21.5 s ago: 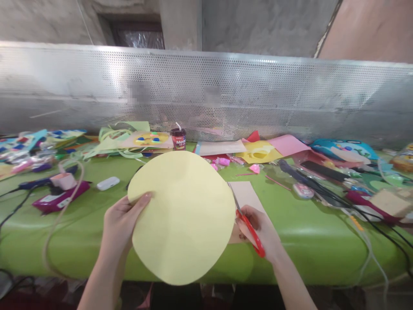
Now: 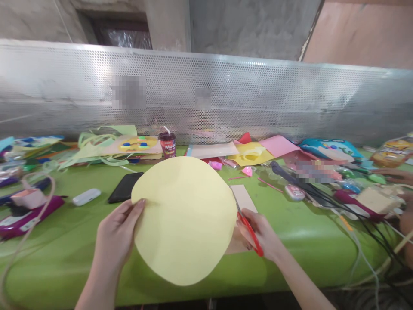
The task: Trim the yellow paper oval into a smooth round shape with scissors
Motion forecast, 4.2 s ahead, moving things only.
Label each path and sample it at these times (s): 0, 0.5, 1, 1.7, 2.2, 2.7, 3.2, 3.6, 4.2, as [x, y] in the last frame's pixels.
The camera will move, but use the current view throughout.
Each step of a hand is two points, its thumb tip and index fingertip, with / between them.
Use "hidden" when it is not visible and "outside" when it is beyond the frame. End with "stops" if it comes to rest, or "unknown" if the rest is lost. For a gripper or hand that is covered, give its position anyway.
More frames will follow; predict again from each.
yellow paper oval: hidden hidden [184, 219] [202, 201] [203, 184] [197, 170] stops
red-handled scissors: [244, 221] [244, 221] [253, 215] [225, 155] [235, 153] [239, 162] [228, 172] stops
right hand: [235, 219]/[241, 230] [235, 220]/[244, 232] [241, 211]/[247, 220] [221, 161]/[221, 155] [227, 155]/[230, 155] [232, 162]/[234, 167] [225, 176]/[226, 176] [227, 176]/[225, 174] [229, 176]/[227, 174]

